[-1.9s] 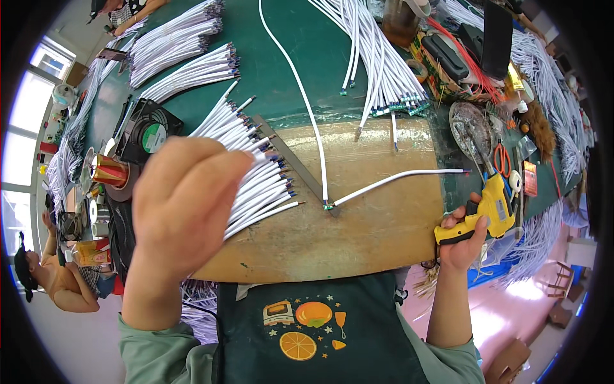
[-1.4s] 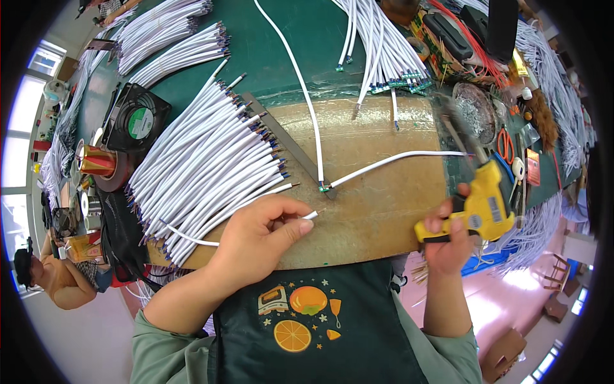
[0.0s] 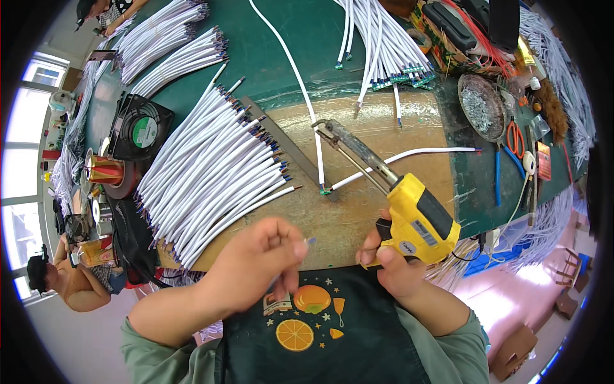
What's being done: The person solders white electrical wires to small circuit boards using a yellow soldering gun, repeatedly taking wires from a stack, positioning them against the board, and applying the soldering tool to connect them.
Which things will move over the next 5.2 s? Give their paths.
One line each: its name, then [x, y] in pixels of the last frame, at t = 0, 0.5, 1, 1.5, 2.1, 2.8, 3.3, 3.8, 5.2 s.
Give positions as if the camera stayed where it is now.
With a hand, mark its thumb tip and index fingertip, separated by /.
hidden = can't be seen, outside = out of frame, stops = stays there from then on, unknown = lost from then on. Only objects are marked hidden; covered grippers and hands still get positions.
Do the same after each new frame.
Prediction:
yellow soldering gun: [411, 204] [419, 228] [419, 236] [421, 250] [418, 254] [419, 251] [418, 249] [424, 248] [424, 171]
white wire pair joined by a circuit board: [319, 149] [319, 149] [319, 149] [319, 149] [319, 149] [319, 149] [319, 149] [319, 149] [392, 162]
short white wire: [307, 242] [304, 201] [297, 209] [296, 204] [300, 202] [299, 201] [299, 201] hidden [318, 199]
left hand: [306, 251]/[300, 252] [309, 207]/[304, 202] [315, 206]/[311, 194] [317, 200]/[315, 191] stops
right hand: [377, 253]/[382, 209] [393, 273]/[393, 226] [393, 278]/[393, 235] [403, 293]/[397, 247] [396, 292]/[394, 260] [401, 286]/[396, 264] [403, 285]/[393, 261] [410, 285]/[396, 249] [418, 218]/[395, 171]

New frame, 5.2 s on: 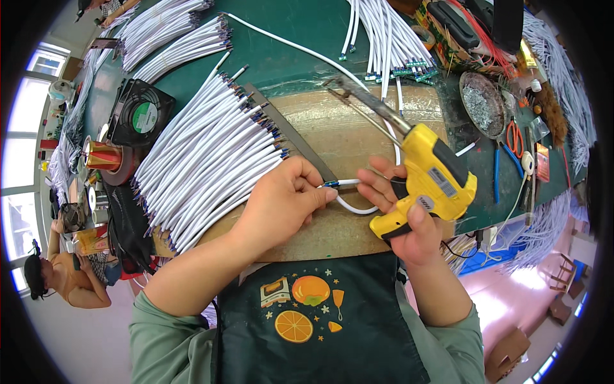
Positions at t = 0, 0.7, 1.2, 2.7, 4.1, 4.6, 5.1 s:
yellow soldering gun: [427, 161] [433, 186] [420, 253] [440, 245] [491, 190] [496, 192] [491, 196]
white wire pair joined by a circuit board: [396, 149] [398, 166] [397, 158] hidden [103, 374] hidden hidden
right hand: [420, 207]/[398, 161] [414, 239]/[395, 189] [402, 291]/[394, 262] [426, 282]/[412, 237] [489, 205]/[473, 174] [489, 212]/[471, 180] [479, 220]/[467, 188]

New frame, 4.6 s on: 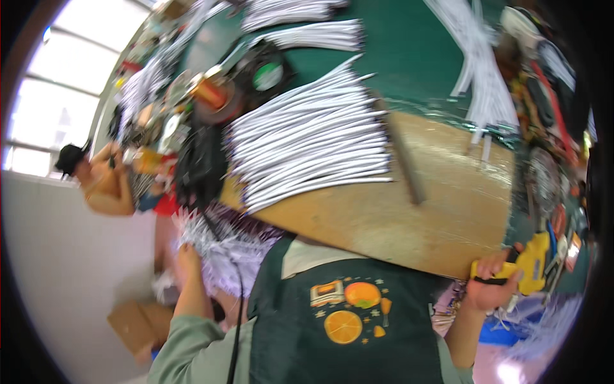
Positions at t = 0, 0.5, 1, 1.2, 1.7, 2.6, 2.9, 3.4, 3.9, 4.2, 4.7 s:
yellow soldering gun: [532, 259] [528, 261] [519, 262] [518, 261] [519, 262] [530, 256] [530, 259] [530, 256] [530, 262] [531, 258] [477, 232]
long white wire with circuit board: hidden [479, 46] [479, 48] [477, 34] [445, 44] [437, 92] [437, 89] [439, 90] [428, 112] stops
left hand: [187, 242]/[188, 243] [184, 69]/[183, 59] [465, 96]/[453, 86] [469, 73]/[459, 72] [403, 129]/[400, 138] [407, 220]/[409, 204] [412, 212]/[412, 207] [412, 205]/[415, 198] [401, 179]/[407, 157] [367, 114]/[362, 105] [396, 231]/[401, 221]
right hand: [522, 274]/[517, 243] [513, 278]/[512, 248] [502, 276]/[505, 248] [502, 274]/[503, 246] [502, 274]/[504, 248] [513, 270]/[513, 241] [514, 273]/[514, 244] [515, 271]/[514, 241] [515, 273]/[515, 245] [513, 268]/[514, 242] [425, 249]/[441, 233]

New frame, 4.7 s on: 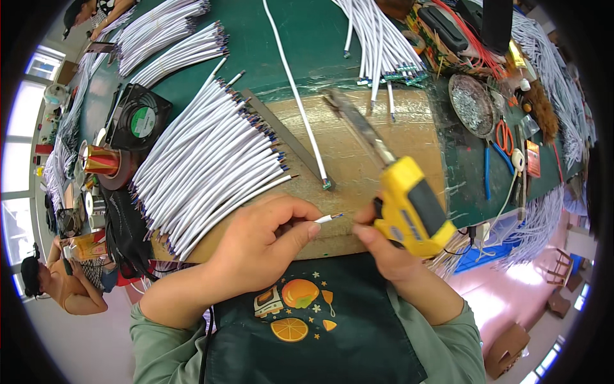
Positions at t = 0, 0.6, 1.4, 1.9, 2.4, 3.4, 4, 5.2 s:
yellow soldering gun: [408, 192] [392, 182] [393, 166] [407, 184] [421, 201] [417, 249] [426, 251] [407, 190]
long white wire with circuit board: [295, 88] [295, 88] [295, 88] [299, 98] [304, 107] [304, 107] [304, 107] [358, 113]
short white wire: [321, 220] [327, 219] [298, 199] [302, 194] [307, 193] hidden hidden hidden
left hand: [311, 231]/[313, 219] [328, 224]/[323, 219] [316, 199]/[311, 192] [321, 194]/[319, 186] [321, 192]/[320, 188] [322, 192]/[321, 189] [323, 193]/[322, 190] [317, 176]/[314, 175]
right hand: [357, 231]/[366, 209] [341, 226]/[356, 186] [352, 206]/[364, 166] unknown

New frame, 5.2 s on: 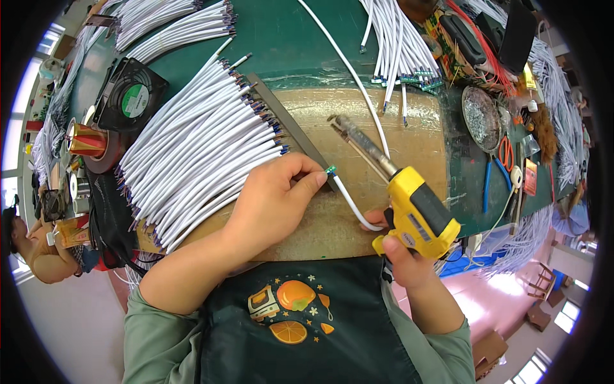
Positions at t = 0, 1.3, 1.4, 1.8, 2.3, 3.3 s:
yellow soldering gun: [413, 200] [428, 219] [417, 210] [430, 198] [411, 154] [405, 161]
long white wire with circuit board: [374, 115] [388, 130] [390, 131] [396, 129] [363, 75] [381, 104]
short white wire: hidden [303, 184] [302, 184] [277, 203] [245, 228] [298, 190]
left hand: [321, 177]/[317, 175] [318, 183]/[314, 177] [316, 185]/[316, 179] [326, 190]/[325, 183] stops
right hand: [386, 241]/[388, 202] [399, 260]/[394, 212] [396, 255]/[389, 202] [405, 249]/[392, 189] [392, 202]/[376, 148] [378, 210]/[378, 144]

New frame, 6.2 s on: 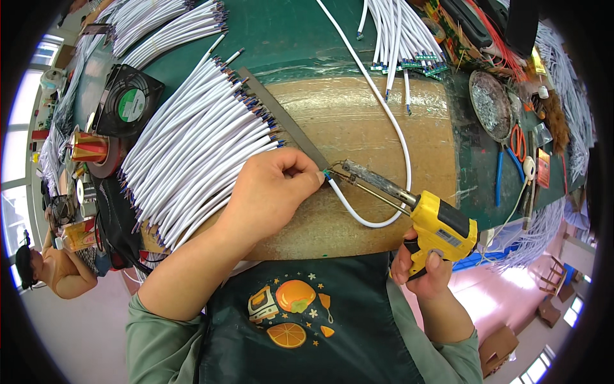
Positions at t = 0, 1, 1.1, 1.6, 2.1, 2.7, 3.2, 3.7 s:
yellow soldering gun: [434, 217] [456, 220] [454, 218] [412, 71] [551, 122] [476, 144] [470, 174] [414, 176]
long white wire with circuit board: [401, 134] [398, 128] [398, 128] [332, 52] [292, 17] [315, 53] [321, 60] [321, 60]
short white wire: hidden hidden hidden [216, 211] [353, 95] [386, 160] [401, 148] [401, 148]
short white wire: hidden hidden hidden hidden hidden hidden [241, 119] [198, 242]
right hand: [437, 258]/[407, 232] [458, 249]/[425, 223] [460, 250]/[425, 225] [421, 102]/[374, 85] [553, 147]/[522, 108] [480, 169]/[444, 149] [474, 202]/[439, 174] [365, 232]/[383, 181]

